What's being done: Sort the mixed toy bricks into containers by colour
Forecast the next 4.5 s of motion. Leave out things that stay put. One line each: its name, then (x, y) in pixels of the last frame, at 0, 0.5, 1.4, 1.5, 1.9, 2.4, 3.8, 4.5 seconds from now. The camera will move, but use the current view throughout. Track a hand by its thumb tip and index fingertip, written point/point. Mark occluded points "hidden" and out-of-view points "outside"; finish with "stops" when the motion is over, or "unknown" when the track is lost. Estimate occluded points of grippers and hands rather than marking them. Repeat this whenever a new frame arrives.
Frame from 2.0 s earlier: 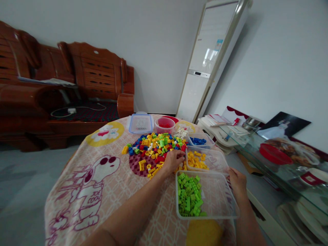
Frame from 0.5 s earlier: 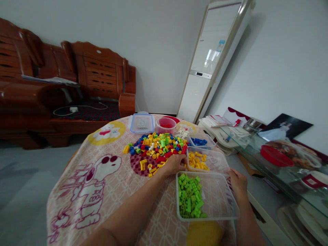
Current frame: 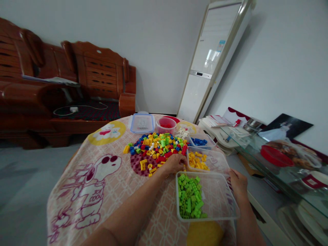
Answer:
left hand: (181, 168)/(187, 166) (182, 165)/(186, 164) (186, 169)/(186, 168) (185, 170)/(186, 169) (183, 169)/(184, 169) (183, 159)/(184, 157) (186, 172)/(185, 170) (184, 163)/(182, 163)

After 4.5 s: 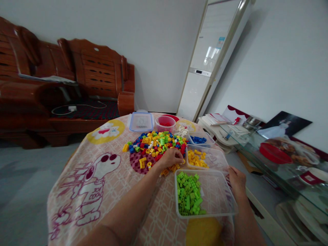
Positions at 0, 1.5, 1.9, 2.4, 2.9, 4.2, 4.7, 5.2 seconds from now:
left hand: (183, 161)/(181, 161) (178, 160)/(179, 160) (178, 160)/(178, 160) (187, 156)/(188, 156) (175, 157)/(178, 157) (186, 160)/(192, 157) (178, 166)/(180, 166) (179, 163)/(181, 164)

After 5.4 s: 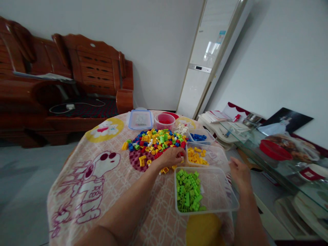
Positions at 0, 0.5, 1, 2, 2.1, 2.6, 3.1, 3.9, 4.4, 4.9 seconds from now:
bunch of yellow toy bricks: (197, 156) (197, 156) (197, 154) (202, 155) stops
left hand: (180, 160)/(185, 157) (184, 161)/(189, 158) (184, 163)/(191, 155) (184, 164)/(189, 158) (185, 163)/(189, 158) (188, 156)/(191, 153) (186, 153)/(190, 150) (177, 161)/(180, 162) (188, 153)/(190, 149) (186, 149)/(189, 148)
right hand: (229, 162)/(227, 159) (194, 161)/(187, 161) (197, 163)/(190, 157) unknown

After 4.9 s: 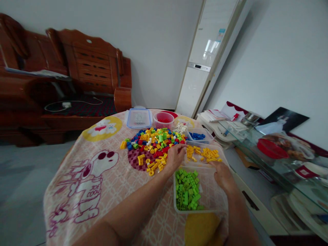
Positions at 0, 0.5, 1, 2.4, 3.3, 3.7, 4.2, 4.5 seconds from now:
clear plastic box of green bricks: (204, 189) (212, 187) stops
left hand: (185, 148)/(188, 146) (183, 148)/(186, 146) (179, 168)/(182, 167) (162, 153)/(163, 154) (179, 151)/(181, 150) (179, 151)/(183, 149) (172, 151)/(175, 149) (172, 153)/(175, 152)
right hand: (218, 172)/(207, 163) (230, 172)/(220, 162) (209, 169)/(202, 162) stops

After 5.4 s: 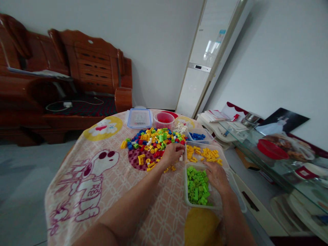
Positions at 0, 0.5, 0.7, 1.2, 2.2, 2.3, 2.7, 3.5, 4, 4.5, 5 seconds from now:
small red toy brick: (173, 161) (173, 161) (173, 161) (173, 161) (173, 161) (173, 161) (173, 161) (173, 161) (173, 161) (182, 160) (181, 163)
left hand: (182, 152)/(185, 149) (175, 155)/(177, 157) (172, 154)/(176, 154) (172, 157)/(176, 157) (186, 156)/(189, 154) (186, 157)/(191, 153) (181, 160)/(180, 159) (184, 156)/(188, 153) (176, 152)/(179, 150) (173, 155)/(176, 155) (167, 155)/(171, 155)

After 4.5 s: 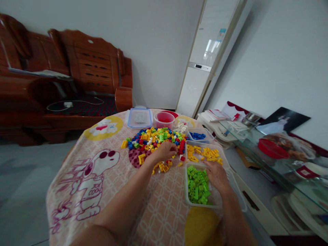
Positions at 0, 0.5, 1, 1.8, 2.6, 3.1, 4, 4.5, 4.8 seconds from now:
small yellow toy brick: (180, 164) (182, 167) (182, 167) (182, 167) (182, 167) (182, 167) (183, 166) (184, 154) (190, 150)
left hand: (174, 154)/(176, 155) (167, 155)/(171, 155) (169, 154)/(171, 155) (177, 150)/(180, 150) (178, 155)/(180, 155) (186, 154)/(191, 151) (181, 167)/(182, 167) (182, 156)/(185, 155) (186, 156)/(191, 152)

